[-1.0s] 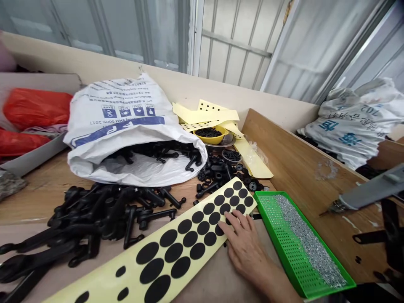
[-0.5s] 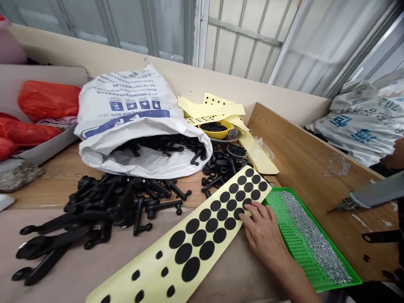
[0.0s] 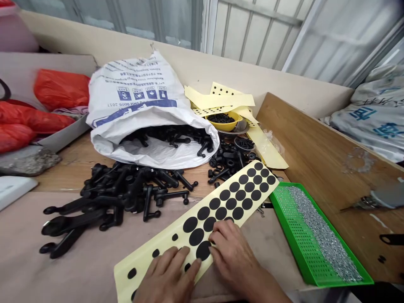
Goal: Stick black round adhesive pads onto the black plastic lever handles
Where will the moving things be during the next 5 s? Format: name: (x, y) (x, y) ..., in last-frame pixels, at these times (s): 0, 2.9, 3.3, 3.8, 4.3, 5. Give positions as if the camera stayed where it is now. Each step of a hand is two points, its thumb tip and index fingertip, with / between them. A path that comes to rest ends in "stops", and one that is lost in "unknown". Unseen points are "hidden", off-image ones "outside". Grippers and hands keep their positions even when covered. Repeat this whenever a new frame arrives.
black plastic lever handle: (148, 204) (197, 245) (198, 252) stops
black round adhesive pad: (203, 250) (216, 238) (210, 245) stops
right hand: (215, 246)/(209, 248) (228, 234)/(231, 237) (222, 241)/(226, 244) (218, 242)/(223, 246) stops

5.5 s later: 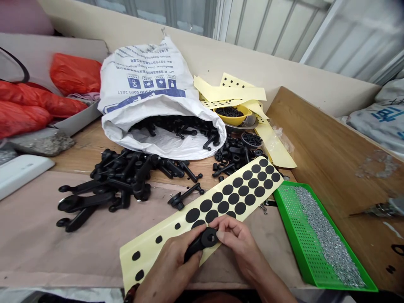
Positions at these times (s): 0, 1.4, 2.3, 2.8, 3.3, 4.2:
black round adhesive pad: (198, 223) (198, 223) (198, 223) (198, 223) (197, 228) (192, 240)
left hand: (196, 253)/(211, 226) (207, 244)/(207, 227) unknown
right hand: (219, 235)/(223, 239) (216, 241)/(220, 243) (203, 235)/(204, 239) (198, 243)/(195, 248) (209, 227)/(201, 228) (208, 239)/(202, 241)

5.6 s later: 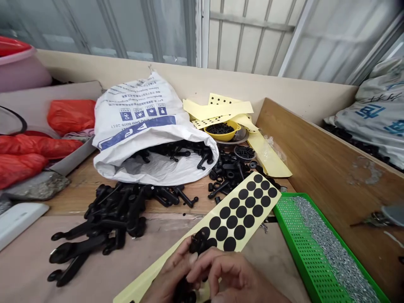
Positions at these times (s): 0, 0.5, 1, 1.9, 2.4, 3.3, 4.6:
black plastic lever handle: (191, 265) (203, 259) (204, 263) (204, 264) (203, 267) (202, 267) (176, 285)
black round adhesive pad: hidden (238, 291) (235, 299) (215, 258) (215, 259) (213, 260) (188, 271)
right hand: outside (250, 288)/(247, 281) (244, 301)/(243, 296) (224, 253)/(230, 257) (223, 254)/(228, 257) (220, 256)/(226, 258) (193, 265)/(197, 264)

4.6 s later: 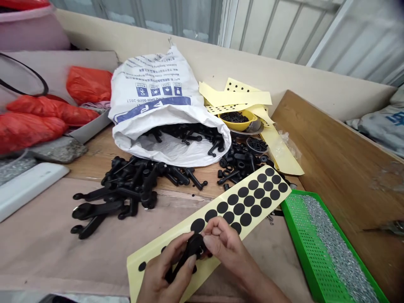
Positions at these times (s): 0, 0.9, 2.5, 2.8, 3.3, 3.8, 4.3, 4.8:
black plastic lever handle: hidden hidden hidden (157, 192) (139, 177) (208, 234) (209, 238) (207, 240)
black plastic lever handle: hidden hidden (133, 216) (145, 228) (143, 222) stops
black plastic lever handle: hidden hidden (153, 199) (172, 205) (173, 202) stops
black round adhesive pad: (198, 226) (198, 226) (194, 235) (197, 234) (206, 225) (221, 230) (221, 237) (219, 239)
left hand: (196, 255)/(193, 237) (151, 287)/(161, 267) (133, 187)/(131, 180) (148, 199)/(152, 190) (140, 181)/(142, 171) (214, 244)/(216, 221) (213, 243)/(218, 227) (205, 250)/(220, 230)
right hand: (205, 239)/(206, 239) (207, 225)/(201, 224) (199, 231)/(205, 234) (204, 229)/(212, 231) (215, 223)/(218, 224) (233, 231)/(236, 233) (232, 236)/(235, 237) (227, 239)/(232, 239)

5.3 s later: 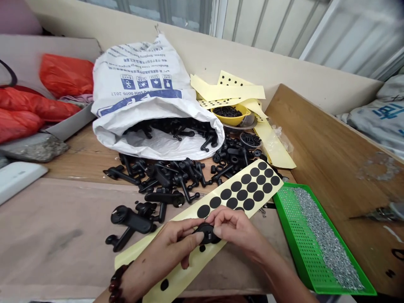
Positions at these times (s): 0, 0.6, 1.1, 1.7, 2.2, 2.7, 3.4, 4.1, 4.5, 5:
black plastic lever handle: (197, 236) (190, 237) (161, 274) hidden hidden hidden hidden hidden hidden hidden
black plastic lever handle: (131, 221) (131, 221) (131, 221) (131, 221) (131, 221) (131, 221) (136, 218) (123, 202) (196, 240) (204, 245)
black round adhesive pad: (209, 233) (199, 234) (168, 275) hidden hidden hidden hidden hidden hidden hidden
black round adhesive pad: (215, 236) (215, 236) (215, 236) (215, 236) (215, 236) (213, 236) (215, 249) (216, 254) (222, 250) (218, 246)
left hand: (207, 233)/(212, 226) (203, 232)/(200, 231) unknown
right hand: (215, 232)/(220, 233) (213, 232)/(208, 240) (180, 272)/(164, 260) (228, 234)/(220, 237) (226, 232)/(220, 235) (224, 237)/(220, 241) (225, 245)/(229, 252) (228, 249)/(233, 251) (234, 247)/(238, 250) (227, 242)/(233, 247)

